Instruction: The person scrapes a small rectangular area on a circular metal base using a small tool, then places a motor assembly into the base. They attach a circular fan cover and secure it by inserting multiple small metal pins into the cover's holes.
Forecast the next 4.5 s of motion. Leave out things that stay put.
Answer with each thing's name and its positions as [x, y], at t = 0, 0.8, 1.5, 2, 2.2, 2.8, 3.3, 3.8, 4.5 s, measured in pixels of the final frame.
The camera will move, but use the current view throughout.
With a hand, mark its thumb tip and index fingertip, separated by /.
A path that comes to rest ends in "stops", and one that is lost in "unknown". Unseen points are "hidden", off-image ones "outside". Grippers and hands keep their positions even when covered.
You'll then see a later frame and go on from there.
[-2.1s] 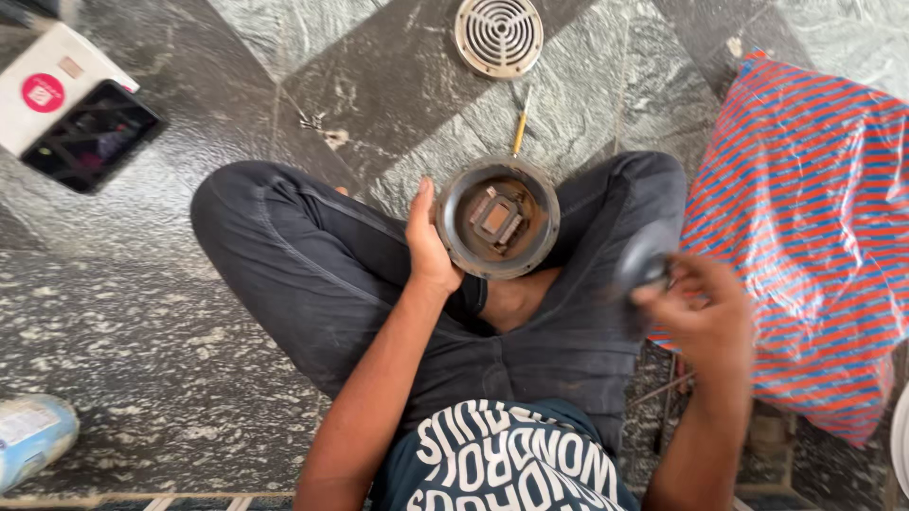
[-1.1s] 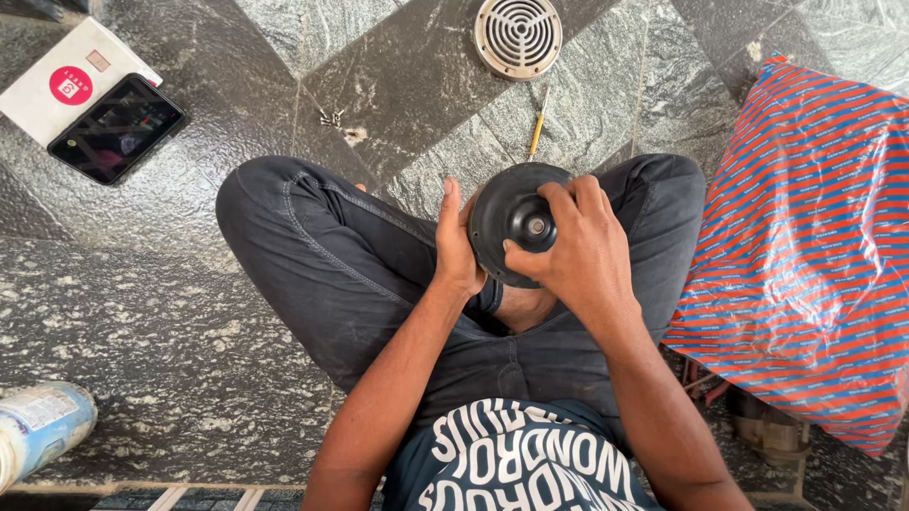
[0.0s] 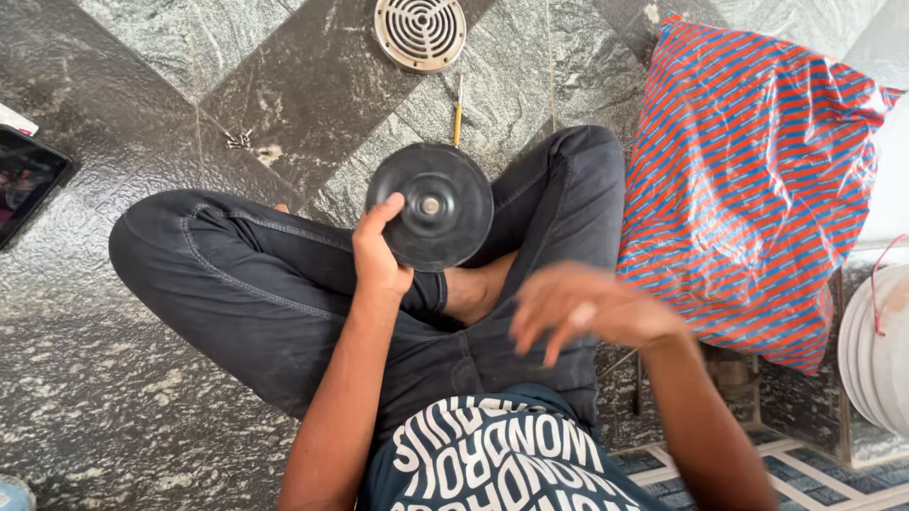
black round disc assembly: [430, 206] [431, 200] [450, 206] [455, 204] [456, 207] [453, 207] [452, 210] [451, 210] [433, 213]
left hand: [392, 200]/[398, 185] [389, 195]/[399, 188] [408, 204]/[417, 181] [413, 195]/[421, 171] [393, 192]/[422, 173] [354, 195]/[418, 174] [354, 196]/[417, 177] [387, 194]/[424, 181] [362, 210]/[391, 196]
right hand: [587, 308]/[535, 297] [562, 319]/[542, 288] [506, 214]/[503, 185] [473, 241]/[487, 172] [453, 251]/[463, 177] [448, 244]/[466, 177] [445, 247]/[462, 180] [447, 247]/[465, 179] [399, 88]/outside

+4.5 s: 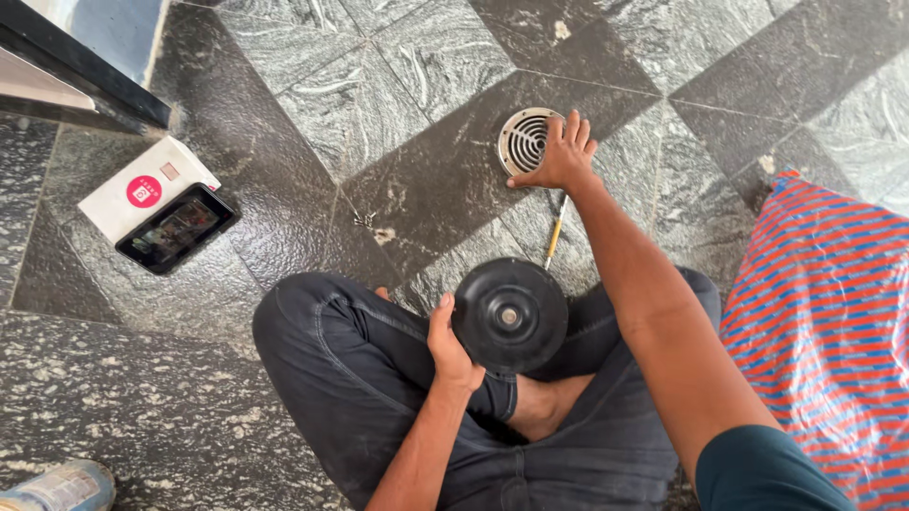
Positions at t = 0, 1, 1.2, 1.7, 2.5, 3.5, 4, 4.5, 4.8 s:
round silver grille cover: [534, 143] [556, 334] [553, 323] [543, 319] [540, 317] [534, 318] [532, 319] [541, 314] [544, 308]
left hand: [445, 298]/[474, 290] [462, 279]/[515, 269] [464, 276]/[523, 271] [461, 277]/[523, 270] [509, 306]/[525, 275] [492, 319]/[507, 282] [489, 319]/[509, 283] [514, 321]/[498, 272] [513, 304]/[497, 280]
right hand: [502, 189]/[549, 108] [536, 383]/[569, 291] [532, 382]/[557, 293] [521, 376]/[547, 289] [510, 378]/[544, 288] [581, 357]/[588, 308] [588, 351]/[587, 312] [597, 337]/[589, 310] [592, 336]/[585, 312]

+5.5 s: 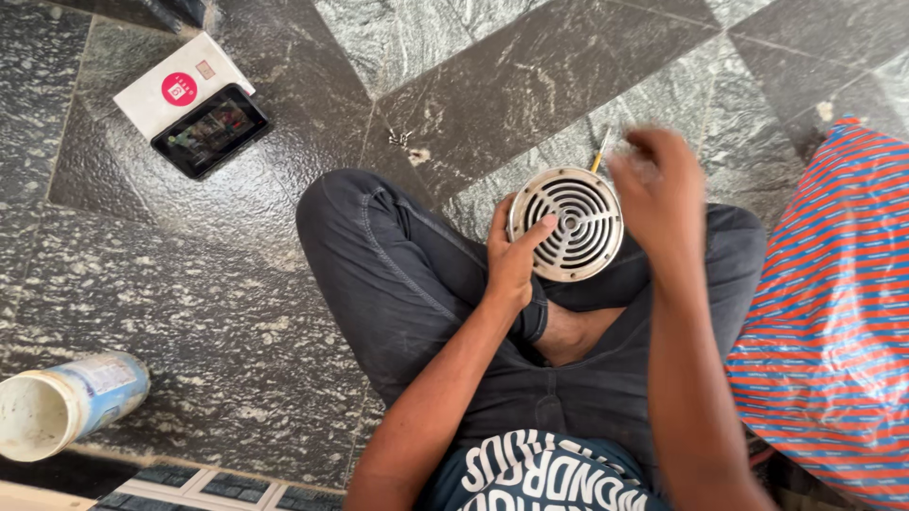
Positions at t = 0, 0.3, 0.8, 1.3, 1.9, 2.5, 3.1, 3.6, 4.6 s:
round silver grille cover: [567, 224] [579, 219] [580, 238] [587, 238] [577, 261] stops
left hand: [549, 220]/[525, 192] [543, 230]/[532, 201] [552, 246]/[547, 223] [549, 239]/[548, 221] [570, 253]/[559, 214] [567, 255]/[557, 215] [575, 263]/[570, 220] [573, 264]/[570, 219] [584, 258]/[568, 221]
right hand: [609, 157]/[629, 137] [408, 132]/[408, 125] [409, 129]/[405, 131] [421, 141]/[418, 138] [592, 216]/[595, 203] [576, 228]/[577, 214] [582, 232]/[587, 210] [580, 229]/[587, 213] [585, 227]/[598, 208]

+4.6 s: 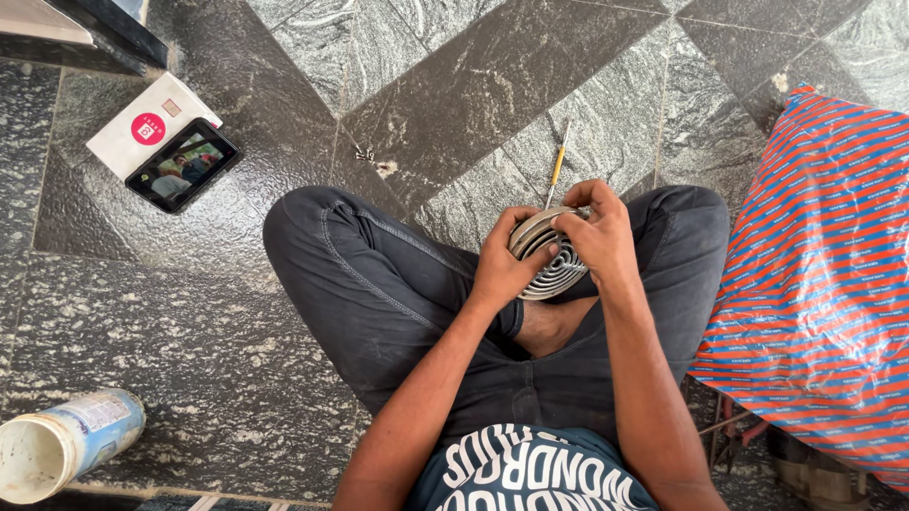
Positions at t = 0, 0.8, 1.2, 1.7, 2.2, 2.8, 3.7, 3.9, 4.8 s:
round metal base housing: hidden hidden hidden hidden [523, 265] [558, 253] [570, 259] [566, 263] [540, 266]
round silver grille cover: [548, 257] [567, 256] [570, 264] [544, 248] [529, 259] hidden hidden hidden hidden
left hand: [560, 249]/[540, 215] [560, 231]/[548, 205] [563, 233]/[555, 208] [528, 227]/[530, 215] [541, 221]/[521, 210] [516, 231]/[521, 214] [544, 236]/[545, 219] [542, 246]/[543, 224] [529, 233]/[534, 216]
right hand: [558, 219]/[568, 199] [585, 222]/[587, 216] [589, 223]/[593, 220] [533, 251]/[558, 255] [542, 283]/[535, 246] [432, 144]/[434, 139] [451, 104]/[456, 109] [592, 163]/[593, 160] [551, 222]/[560, 218]

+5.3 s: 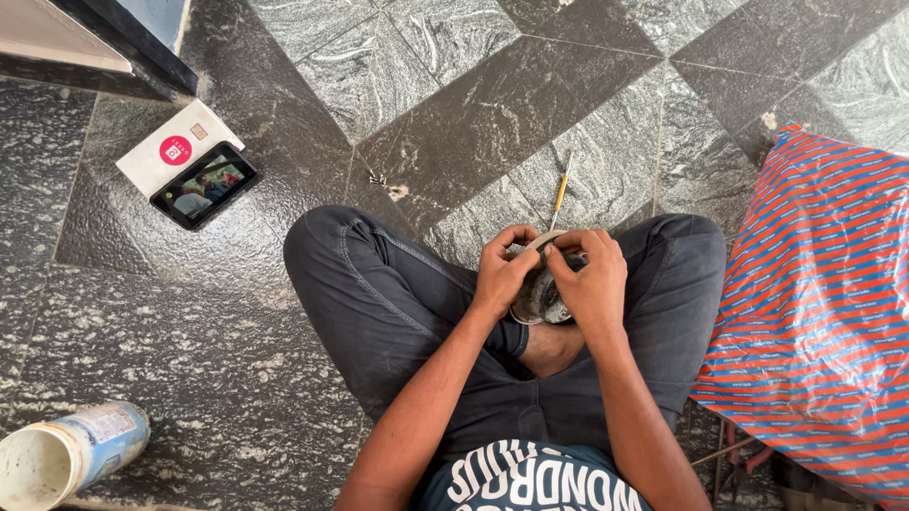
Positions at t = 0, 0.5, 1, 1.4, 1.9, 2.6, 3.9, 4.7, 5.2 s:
round metal base housing: [540, 290] [533, 291] [532, 290] [530, 291] [530, 290] [539, 279] [534, 253] [559, 271] hidden
round silver grille cover: hidden hidden hidden hidden hidden hidden hidden [564, 309] [578, 265]
left hand: [537, 252]/[541, 239] [535, 250]/[538, 239] [534, 249]/[537, 238] [533, 245]/[536, 237] [530, 246]/[534, 236] [517, 248]/[522, 236] [479, 236]/[490, 213] [521, 252]/[542, 258] [575, 279]/[562, 242]
right hand: [551, 249]/[561, 246] [549, 250]/[559, 243] [549, 244]/[559, 243] [548, 243]/[555, 240] [544, 244]/[554, 239] [559, 233]/[558, 227] [588, 270]/[607, 226] [598, 308]/[589, 282] [588, 265]/[581, 240]

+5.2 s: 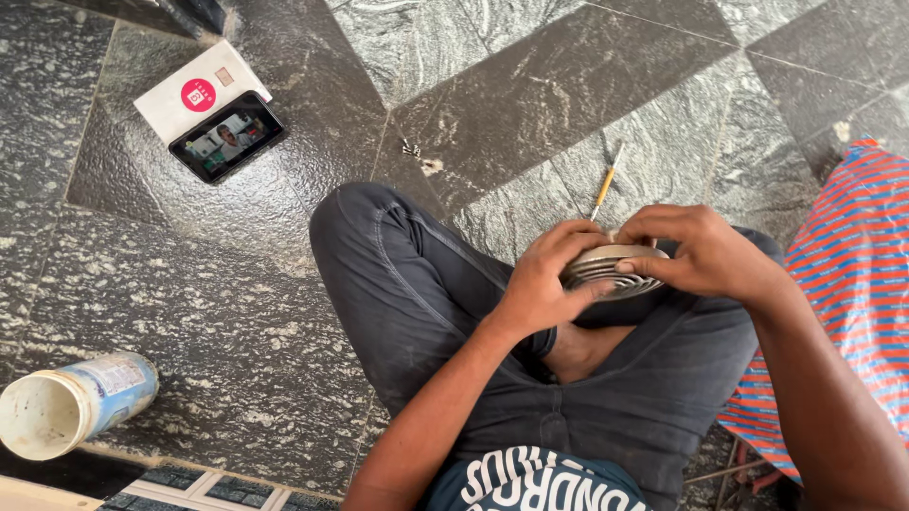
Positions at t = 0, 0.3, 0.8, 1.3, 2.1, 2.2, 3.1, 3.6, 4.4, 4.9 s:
round silver grille cover: [615, 271] [600, 275] [623, 267] [622, 268] [615, 274] [613, 273] [563, 275] stops
left hand: [611, 286]/[602, 245] [594, 249]/[586, 230] [592, 269]/[581, 247] [596, 270]/[596, 248] [605, 269]/[603, 254] [603, 267]/[600, 252] [529, 208]/[548, 207] [522, 205]/[539, 220] [548, 239]/[555, 232] [557, 241]/[560, 233]
right hand: [625, 272]/[622, 244] [584, 220]/[591, 213] [415, 142]/[402, 139] [409, 157]/[404, 156] [419, 154]/[420, 152] [415, 156]/[419, 148] [537, 227]/[544, 221] [571, 223]/[570, 218] [580, 242]/[580, 230] [580, 241]/[593, 227]

